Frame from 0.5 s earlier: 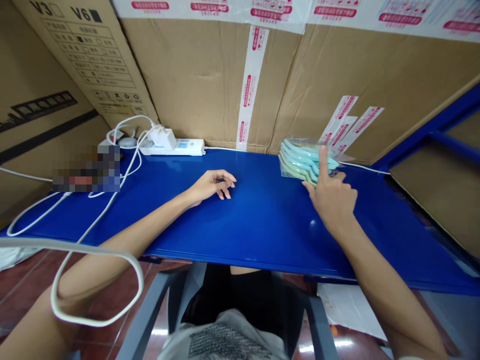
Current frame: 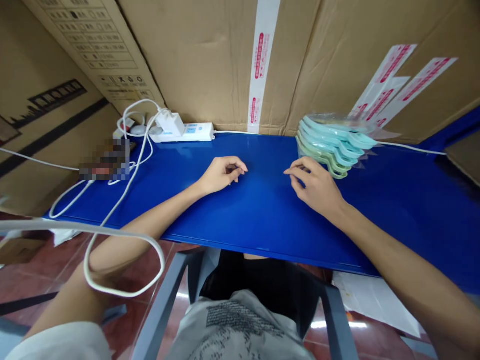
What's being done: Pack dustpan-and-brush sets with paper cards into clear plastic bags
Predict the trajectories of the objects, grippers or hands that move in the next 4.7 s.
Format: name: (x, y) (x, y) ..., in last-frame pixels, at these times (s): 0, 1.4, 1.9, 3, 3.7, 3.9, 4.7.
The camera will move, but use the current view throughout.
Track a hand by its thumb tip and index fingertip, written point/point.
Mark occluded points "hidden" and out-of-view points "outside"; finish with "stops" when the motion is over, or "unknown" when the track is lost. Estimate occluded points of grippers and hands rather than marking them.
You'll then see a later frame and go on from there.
bagged light blue dustpan-and-brush sets: (337, 135) (337, 135) (337, 135) (333, 133) (327, 124) (275, 171) (270, 176)
left hand: (244, 171)/(245, 173) (242, 169)/(248, 172) (242, 169)/(249, 171) (242, 169)/(248, 170) (235, 152)/(241, 152) (224, 135)/(225, 135) (240, 162)/(241, 153)
right hand: (292, 175)/(280, 175) (305, 176)/(293, 173) (306, 176)/(293, 174) (345, 144)/(373, 130) (373, 131)/(382, 129) (314, 166)/(316, 160) (306, 180)/(309, 177)

